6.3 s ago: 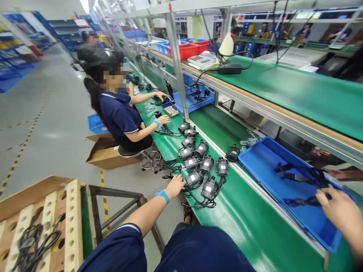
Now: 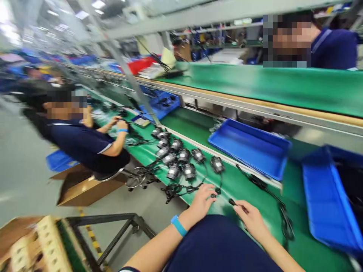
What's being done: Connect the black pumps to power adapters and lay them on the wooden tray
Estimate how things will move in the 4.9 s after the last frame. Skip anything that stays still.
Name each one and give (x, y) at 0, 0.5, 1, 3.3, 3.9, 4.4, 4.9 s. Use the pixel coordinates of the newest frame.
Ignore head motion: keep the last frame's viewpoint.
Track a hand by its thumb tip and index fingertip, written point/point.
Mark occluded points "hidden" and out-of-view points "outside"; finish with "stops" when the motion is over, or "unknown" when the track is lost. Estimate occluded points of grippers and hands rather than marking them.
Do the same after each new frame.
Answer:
left hand: (217, 199)/(219, 198) (230, 209)/(232, 209) (230, 213)/(231, 210) (234, 220)/(227, 219) unknown
right hand: (235, 209)/(233, 210) (239, 214)/(237, 215) (238, 216)/(237, 218) unknown

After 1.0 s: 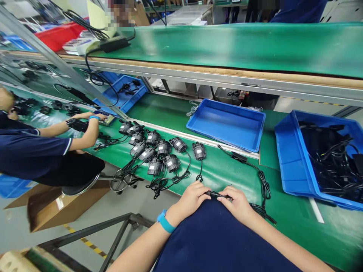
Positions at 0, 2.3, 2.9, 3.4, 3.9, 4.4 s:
left hand: (211, 196)/(212, 192) (217, 199)/(211, 199) unknown

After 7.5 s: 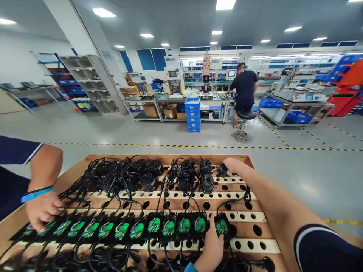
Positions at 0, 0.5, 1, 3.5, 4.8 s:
left hand: (223, 235)/(211, 213) (231, 244)/(219, 211) (221, 241)/(218, 210) unknown
right hand: (232, 174)/(226, 168) (237, 174)/(244, 168) (215, 179)/(219, 170) unknown

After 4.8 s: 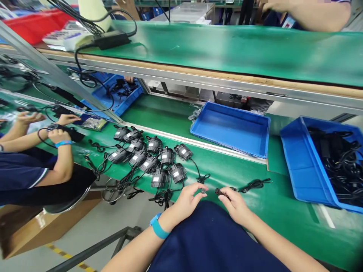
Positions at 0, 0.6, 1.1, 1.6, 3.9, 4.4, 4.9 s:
left hand: (205, 192)/(208, 190) (208, 195)/(211, 190) (210, 197)/(212, 192) (213, 197)/(215, 197) (210, 199)/(204, 200) (210, 198)/(203, 198) (208, 194)/(205, 188)

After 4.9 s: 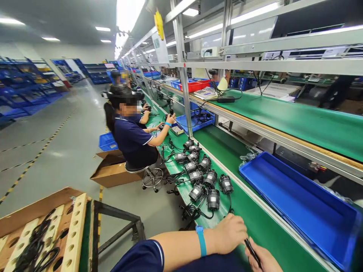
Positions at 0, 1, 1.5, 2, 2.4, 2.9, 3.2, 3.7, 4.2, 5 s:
black pump with cable: (226, 184) hidden hidden (5, 154) outside outside outside outside outside outside

